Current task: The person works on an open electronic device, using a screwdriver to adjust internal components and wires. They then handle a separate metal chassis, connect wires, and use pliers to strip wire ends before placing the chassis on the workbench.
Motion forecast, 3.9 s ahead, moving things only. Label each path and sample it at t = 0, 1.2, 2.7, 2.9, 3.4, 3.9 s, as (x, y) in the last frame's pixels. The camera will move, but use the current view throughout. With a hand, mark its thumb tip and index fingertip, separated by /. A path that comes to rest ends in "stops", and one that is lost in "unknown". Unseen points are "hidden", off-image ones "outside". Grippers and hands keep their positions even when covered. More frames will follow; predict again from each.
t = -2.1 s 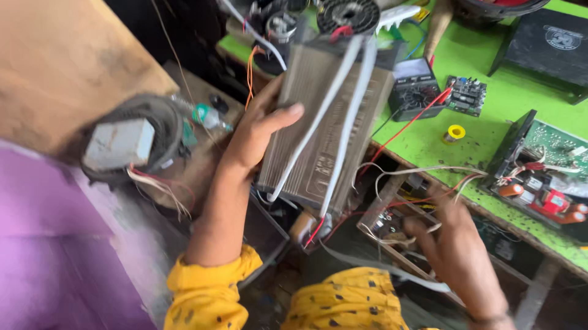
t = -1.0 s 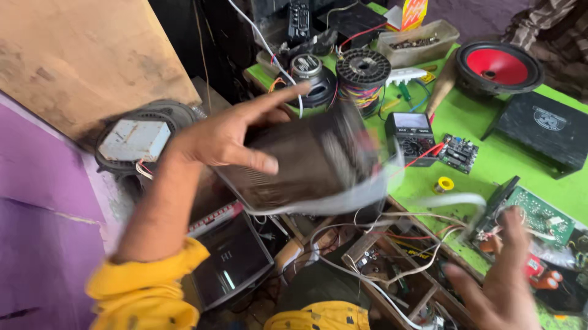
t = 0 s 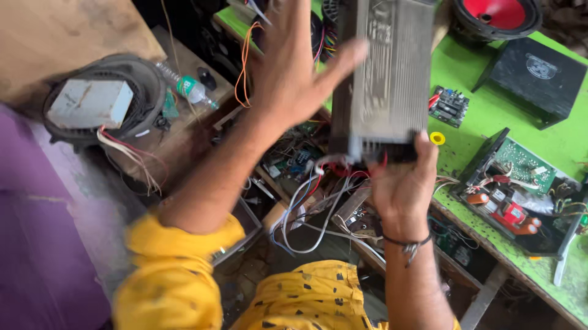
grey ribbed metal amplifier: (386, 78) (361, 0) (405, 79) (402, 166) (421, 205) (425, 207)
grey-white cable: (308, 225) (317, 79) (333, 140) (350, 209) (337, 229) (324, 248)
left hand: (367, 58)/outside (326, 75)/(323, 79) (331, 138)/(327, 138) (357, 210)/(354, 211) (382, 263)/(378, 255) (413, 130)/(422, 124)
right hand: (421, 134)/(402, 120) (326, 101)/(342, 93) (395, 148)/(408, 111) (405, 222)/(415, 197) (433, 261)/(446, 237) (445, 263)/(444, 236)

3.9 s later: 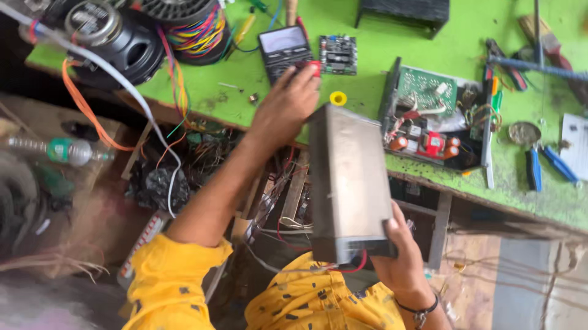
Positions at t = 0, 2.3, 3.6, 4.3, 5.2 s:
grey ribbed metal amplifier: (351, 182) (354, 95) stops
green-handled screwdriver: hidden hidden (330, 117) (306, 120) (325, 165)
grey-white cable: (276, 270) (249, 196) (249, 187) (248, 187) (243, 191)
black analog multimeter: (287, 57) (275, 77) stops
left hand: (310, 104)/(316, 92) (309, 160)/(303, 147) (307, 155)/(298, 151) (307, 154)/(299, 149) (308, 161)/(306, 154)
right hand: (391, 226)/(381, 199) (443, 95)/(479, 68) (327, 124)/(343, 96) (310, 114)/(313, 105) (318, 169)/(318, 147)

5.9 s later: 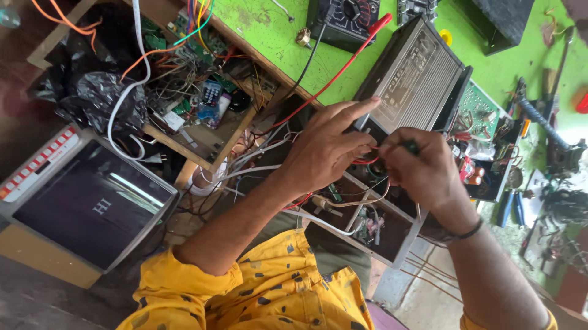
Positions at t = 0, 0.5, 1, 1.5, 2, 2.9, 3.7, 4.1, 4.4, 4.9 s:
green-handled screwdriver: (410, 147) (407, 150) (405, 154) (402, 157) (400, 157) hidden hidden hidden hidden (532, 158)
grey-white cable: (257, 167) (248, 171) (251, 167) (254, 170) (253, 173) (250, 174) (258, 163) (264, 159) (265, 156) (266, 155)
left hand: (363, 150)/(366, 143) (356, 156)/(359, 146) (354, 158)/(355, 149) (359, 158)/(358, 150) (358, 157)/(356, 149) (345, 161)/(351, 143) (341, 153)/(339, 145) (345, 154)/(341, 147) (343, 150)/(338, 142) (349, 151)/(344, 143)
right hand: (390, 148)/(386, 156) (378, 161)/(376, 149) (376, 164)/(383, 140) (379, 155)/(381, 167) (379, 153)/(385, 163) (366, 158)/(372, 154) (354, 161)/(364, 144) (365, 152)/(371, 151) (382, 160)/(366, 141) (487, 150)/(517, 137)

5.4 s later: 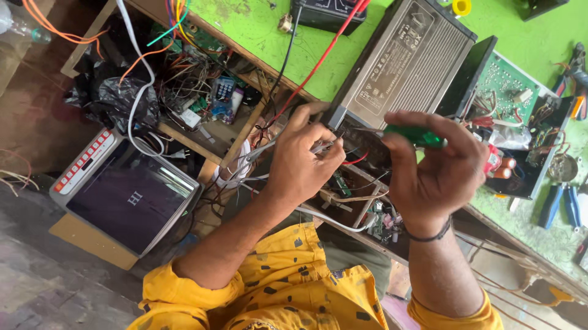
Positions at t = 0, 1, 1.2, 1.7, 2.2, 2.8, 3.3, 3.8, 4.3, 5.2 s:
green-handled screwdriver: (404, 134) (398, 110) (375, 120) (376, 121) (374, 123) (376, 128) (372, 119) (370, 111) (368, 112) (374, 128)
right hand: (394, 134)/(439, 122) (376, 105)/(418, 88) (358, 125)/(388, 94) (386, 117)/(386, 97) (384, 128)/(384, 108) (386, 129)/(386, 113) (371, 132)/(381, 99) (376, 106)/(381, 79) (372, 109)/(380, 82) (382, 136)/(407, 127)

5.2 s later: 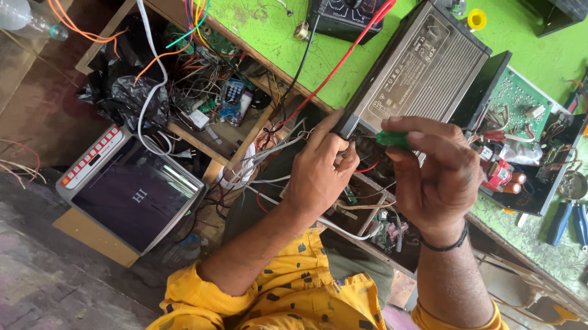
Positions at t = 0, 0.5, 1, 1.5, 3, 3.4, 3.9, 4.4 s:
green-handled screwdriver: (388, 138) (395, 138) (398, 131) (392, 114) (388, 113) (405, 120) (395, 122) (393, 121)
right hand: (396, 147)/(422, 139) (410, 150)/(435, 140) (422, 131)/(447, 131) (407, 116)/(440, 108) (406, 104)/(438, 92) (410, 112)/(442, 84) (400, 113)/(422, 96) (396, 110)/(416, 88)

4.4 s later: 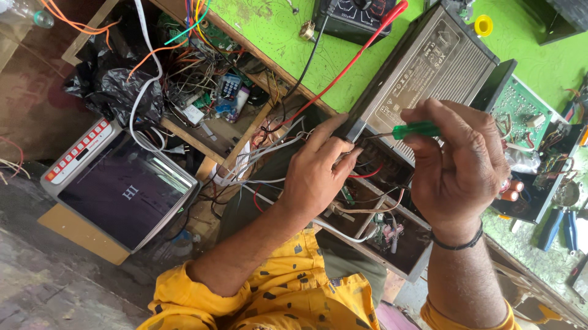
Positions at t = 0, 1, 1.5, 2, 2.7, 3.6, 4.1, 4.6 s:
green-handled screwdriver: (404, 132) (448, 183) (405, 147) (397, 145) (391, 136) (387, 138) (407, 191) hidden
grey-white cable: (270, 152) (256, 164) (264, 160) (265, 158) (266, 159) (262, 184) (252, 185) (258, 182)
left hand: (358, 153)/(346, 148) (346, 150)/(327, 157) (348, 153)/(338, 155) (346, 150)/(337, 153) (349, 151)/(339, 157) (349, 165)/(352, 156) (358, 173)/(366, 154) (368, 173)/(371, 160)
right hand: (407, 120)/(430, 100) (462, 188)/(496, 170) (407, 141)/(435, 129) (399, 142)/(429, 128) (404, 125)/(415, 106) (402, 146)/(410, 131) (404, 190)/(379, 167) (381, 171)/(387, 172)

